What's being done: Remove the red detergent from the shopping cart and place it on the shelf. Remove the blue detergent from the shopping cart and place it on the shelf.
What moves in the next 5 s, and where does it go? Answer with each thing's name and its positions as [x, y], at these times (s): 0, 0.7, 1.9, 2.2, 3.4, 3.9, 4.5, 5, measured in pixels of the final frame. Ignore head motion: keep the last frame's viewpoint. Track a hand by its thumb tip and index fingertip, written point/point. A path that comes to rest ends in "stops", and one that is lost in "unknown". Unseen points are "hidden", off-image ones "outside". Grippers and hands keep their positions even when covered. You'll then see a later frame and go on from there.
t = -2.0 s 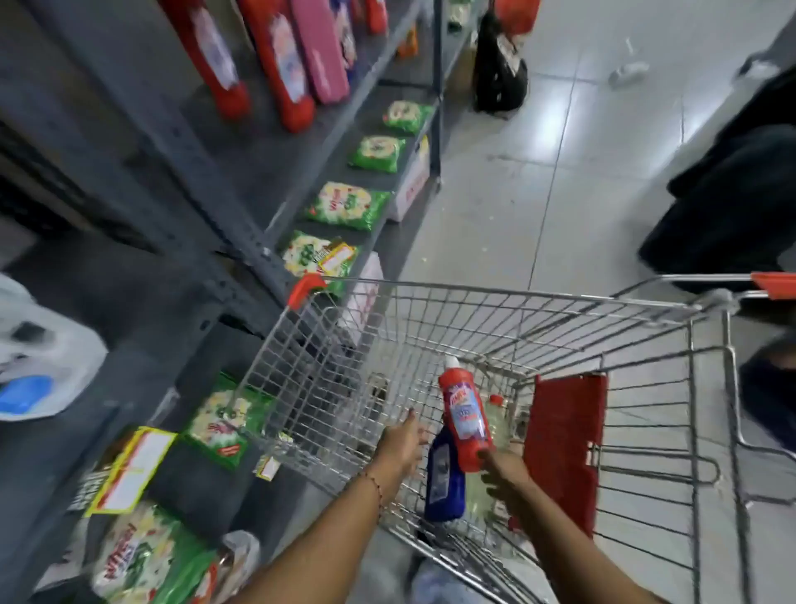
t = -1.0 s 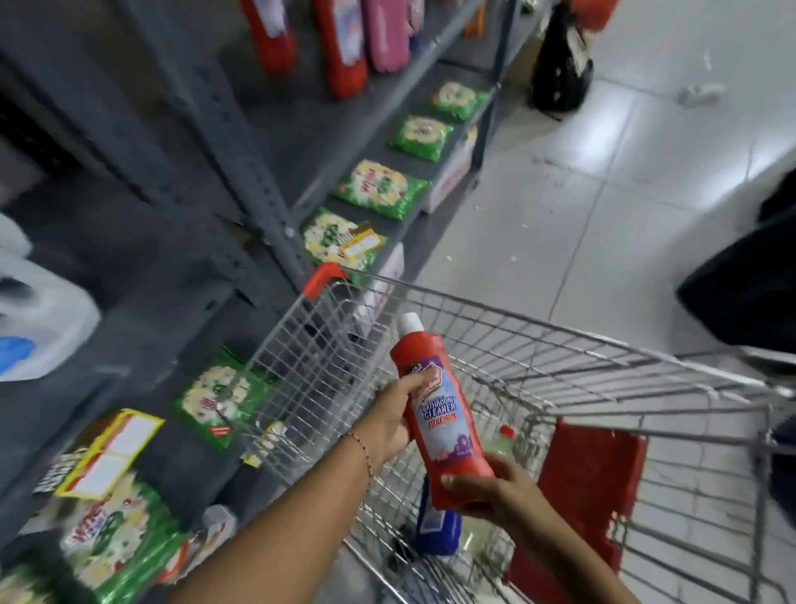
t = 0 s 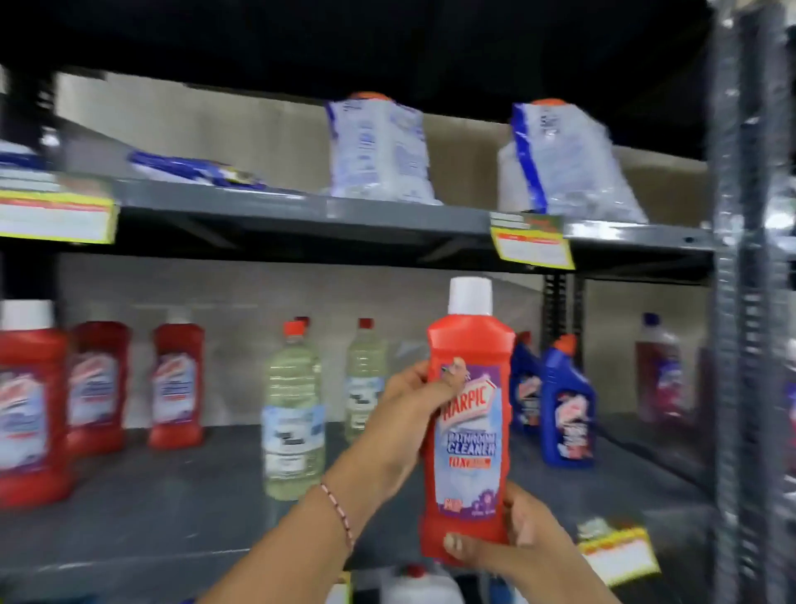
red Harpic bathroom cleaner bottle: [468, 423] [191, 402] hidden hidden hidden hidden [169, 405] [169, 405]
blue Harpic toilet cleaner bottle: hidden hidden hidden hidden outside [674, 475] [496, 426] [482, 403]
left hand: [472, 376]/[482, 382] [151, 443]/[159, 426] outside outside outside [702, 474]/[714, 473] [520, 472]/[500, 441] [504, 474]/[480, 439]
right hand: [440, 558]/[440, 477] [141, 483]/[142, 446] outside outside outside [766, 576]/[724, 559] [526, 468]/[518, 455] [508, 462]/[503, 440]

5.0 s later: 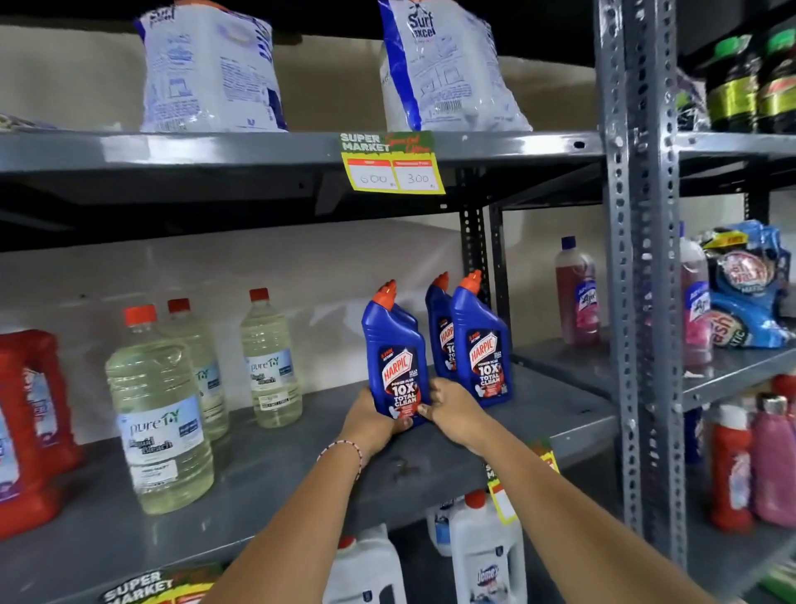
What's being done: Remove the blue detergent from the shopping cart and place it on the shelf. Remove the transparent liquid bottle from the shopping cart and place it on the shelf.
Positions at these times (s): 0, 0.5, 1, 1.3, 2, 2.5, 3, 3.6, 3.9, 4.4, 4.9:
blue Harpic toilet cleaner bottle: [396, 357] [415, 372] hidden hidden hidden hidden [393, 361] stops
clear liquid bleach bottle: outside outside outside outside outside outside [643, 517] [286, 390] [269, 391] [273, 383] [252, 388]
clear liquid bleach bottle: [158, 413] [158, 413] [158, 413] [158, 413] [158, 413] [158, 413] [158, 413] [158, 413] [158, 413] [170, 407] [181, 403]
left hand: [414, 426]/[392, 395] [450, 449]/[427, 416] outside outside outside outside outside/[681, 574] [317, 476]/[308, 436] [300, 461]/[288, 426] [188, 466]/[114, 431] [209, 474]/[168, 438]
right hand: [421, 413]/[417, 391] [523, 462]/[517, 431] outside outside outside outside [629, 438]/[586, 439] [257, 416]/[279, 365] [250, 428]/[284, 375] [253, 473]/[294, 413] [229, 487]/[276, 415]

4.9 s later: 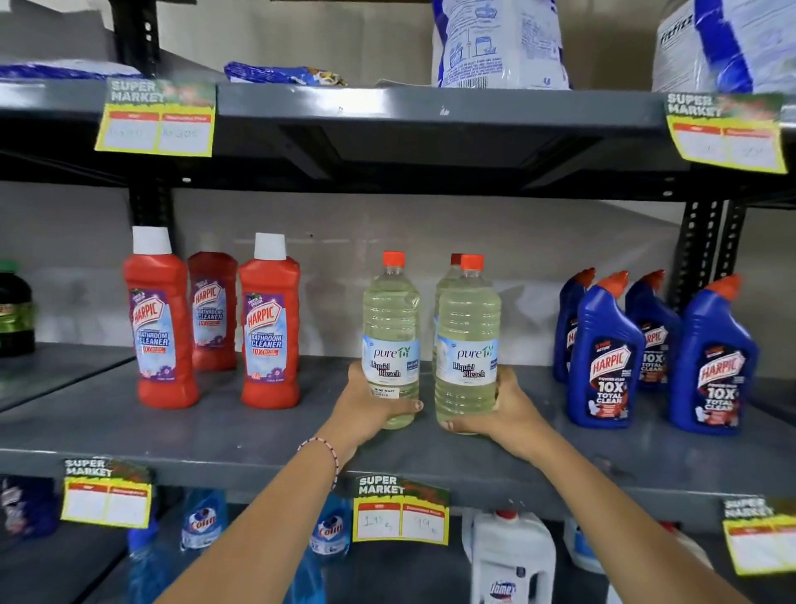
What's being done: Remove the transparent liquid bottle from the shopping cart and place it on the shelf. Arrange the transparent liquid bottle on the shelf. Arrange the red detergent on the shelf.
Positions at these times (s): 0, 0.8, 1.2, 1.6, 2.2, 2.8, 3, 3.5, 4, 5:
red Harpic bathroom cleaner bottle: [269, 324] [269, 324] [269, 324] [269, 324] [269, 324] [269, 324] [269, 324] [271, 327] [254, 325] [248, 323]
red Harpic bathroom cleaner bottle: [159, 320] [159, 320] [159, 320] [159, 320] [159, 320] [159, 320] [151, 313] [176, 320] stops
left hand: [425, 411]/[382, 369] [414, 413]/[375, 372] [412, 411]/[369, 374] [418, 407]/[371, 371] [424, 411]/[373, 369] [293, 402]/[269, 374] [186, 378]/[132, 343] [198, 384]/[159, 352] [199, 380]/[161, 354] [198, 387]/[163, 349]
right hand: [442, 428]/[474, 376] [445, 435]/[459, 384] [446, 434]/[450, 393] [444, 432]/[452, 389] [448, 430]/[460, 384] [457, 385]/[473, 356] [264, 412]/[277, 382] [251, 396]/[261, 367] [236, 393]/[249, 364] [221, 399]/[252, 368]

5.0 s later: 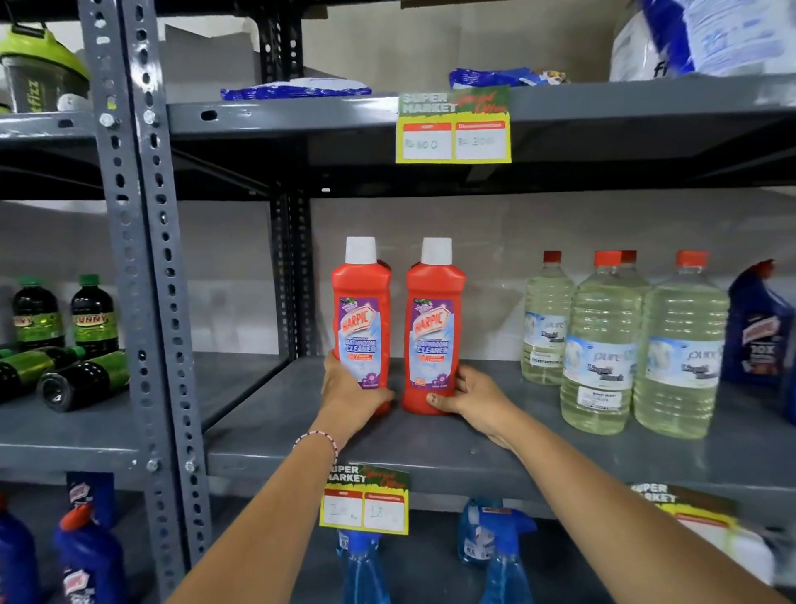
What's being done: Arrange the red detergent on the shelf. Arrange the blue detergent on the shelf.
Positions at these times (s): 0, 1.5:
red Harpic bathroom cleaner bottle: [433, 329] [613, 341]
blue Harpic toilet cleaner bottle: [790, 380] [795, 351]
left hand: [394, 393]/[352, 356] outside
right hand: [423, 404]/[433, 373] outside

